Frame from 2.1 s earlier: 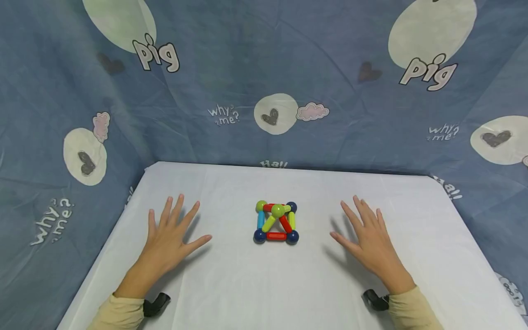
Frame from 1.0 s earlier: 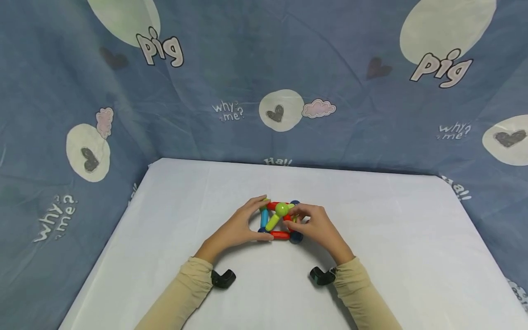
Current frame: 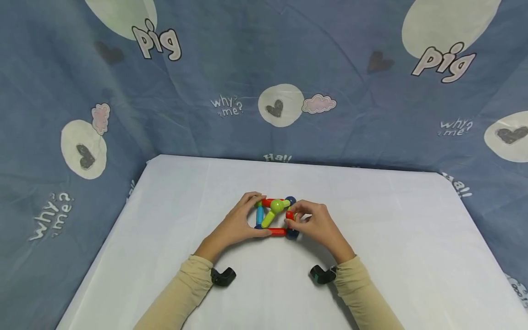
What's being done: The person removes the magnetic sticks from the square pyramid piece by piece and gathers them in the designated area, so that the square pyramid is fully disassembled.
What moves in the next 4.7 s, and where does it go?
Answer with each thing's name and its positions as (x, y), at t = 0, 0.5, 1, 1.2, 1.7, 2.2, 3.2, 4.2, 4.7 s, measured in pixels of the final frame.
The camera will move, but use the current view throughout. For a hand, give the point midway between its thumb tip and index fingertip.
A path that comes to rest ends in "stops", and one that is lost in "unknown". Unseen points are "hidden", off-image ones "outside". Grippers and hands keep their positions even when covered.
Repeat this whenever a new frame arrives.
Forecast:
magnetic stick-and-ball structure: (276, 218) (275, 216) (275, 216) (275, 216) (274, 216) (275, 217) (275, 216) (275, 222) (277, 229)
red magnetic stick: (290, 218) (302, 223) (305, 225) (305, 226) (306, 228) (306, 226) (307, 225) (322, 211) (283, 175)
left hand: (262, 213) (260, 212) (260, 211) (260, 211) (260, 211) (260, 212) (260, 213) (260, 217) (263, 225)
right hand: (280, 219) (291, 225) (297, 227) (298, 226) (299, 230) (300, 227) (302, 226) (316, 214) (281, 178)

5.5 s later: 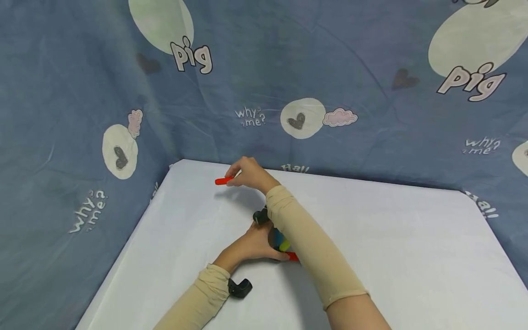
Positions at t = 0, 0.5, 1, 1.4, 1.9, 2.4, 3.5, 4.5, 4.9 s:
magnetic stick-and-ball structure: (289, 249) (292, 247) (294, 244) (297, 242) (296, 240) (294, 240) (295, 241) stops
red magnetic stick: (224, 182) (219, 196) stops
right hand: (220, 182) (215, 197) (217, 190) (236, 174) (288, 215) (291, 228) (291, 229) (283, 238) (279, 242)

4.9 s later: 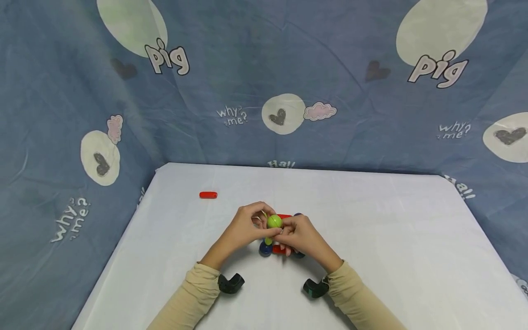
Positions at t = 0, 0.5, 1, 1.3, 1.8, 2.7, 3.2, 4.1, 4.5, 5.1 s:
green magnetic ball: (275, 222) (273, 215) (264, 190) stops
red magnetic stick: (275, 221) (275, 221) (275, 221) (275, 221) (275, 221) (275, 221) (275, 221) (277, 223) (276, 215) (273, 209)
left hand: (270, 223) (268, 214) (260, 190) (260, 187) (260, 186) (259, 186) (258, 188) (269, 222) (268, 218) (266, 212)
right hand: (266, 236) (265, 233) (260, 236) (261, 235) (292, 212) (287, 219) stops

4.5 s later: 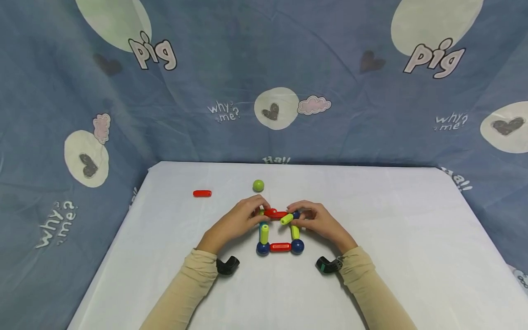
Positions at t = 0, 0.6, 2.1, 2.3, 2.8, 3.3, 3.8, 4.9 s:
red magnetic stick: (271, 213) (267, 206) (203, 209) stops
yellow-green magnetic stick: (264, 235) (264, 235) (264, 235) (264, 235) (264, 235) (265, 234) (266, 237) (228, 203)
left hand: (263, 215) (261, 210) (193, 210) (193, 210) (216, 212) (256, 243) (259, 243) (220, 206)

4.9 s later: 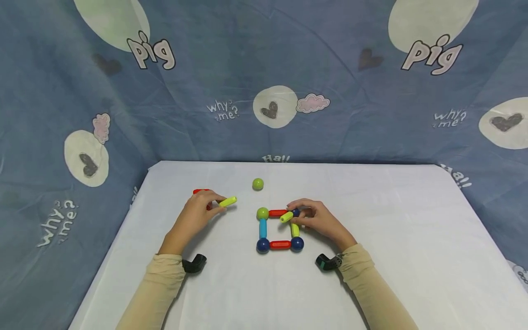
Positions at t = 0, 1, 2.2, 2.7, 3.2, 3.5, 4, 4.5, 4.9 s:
yellow-green magnetic stick: (286, 216) (286, 216) (286, 216) (286, 217) (286, 214) (285, 214) (283, 215) (266, 208) (238, 210)
left hand: (219, 205) (214, 203) (259, 218) (279, 220) (279, 215) (277, 216) (274, 216) (256, 210) (228, 212)

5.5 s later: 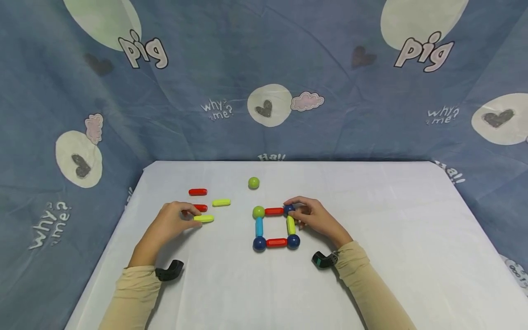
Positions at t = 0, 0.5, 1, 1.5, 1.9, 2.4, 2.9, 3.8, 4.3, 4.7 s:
magnetic stick-and-ball structure: (276, 227) (275, 227) (274, 229) (272, 233) (267, 240) (271, 245) stops
light blue magnetic stick: (259, 227) (259, 227) (259, 227) (257, 225) (262, 223) (267, 227) (268, 226) (261, 218) (257, 211) (216, 203)
left hand: (194, 220) (190, 225) (219, 221) (252, 225) (257, 223) (264, 228) (264, 227) (257, 219) (253, 212) (214, 205)
right hand: (279, 209) (278, 210) (279, 212) (279, 218) (278, 220) stops

